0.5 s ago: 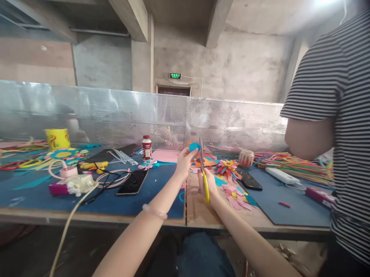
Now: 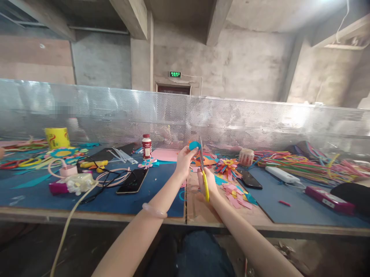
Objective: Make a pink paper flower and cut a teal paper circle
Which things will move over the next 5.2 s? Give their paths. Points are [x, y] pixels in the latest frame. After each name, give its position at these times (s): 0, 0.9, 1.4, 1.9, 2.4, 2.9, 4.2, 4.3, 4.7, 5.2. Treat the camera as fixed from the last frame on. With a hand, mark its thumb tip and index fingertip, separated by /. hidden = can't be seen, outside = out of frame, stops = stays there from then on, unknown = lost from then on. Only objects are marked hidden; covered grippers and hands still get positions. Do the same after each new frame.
left hand: [198, 149]/[197, 150] [196, 148]/[195, 149] [192, 145]/[196, 149] [195, 147]/[195, 158] [199, 150]/[199, 159] [199, 149]/[198, 159] [195, 144]/[197, 152] [195, 144]/[196, 152] stops

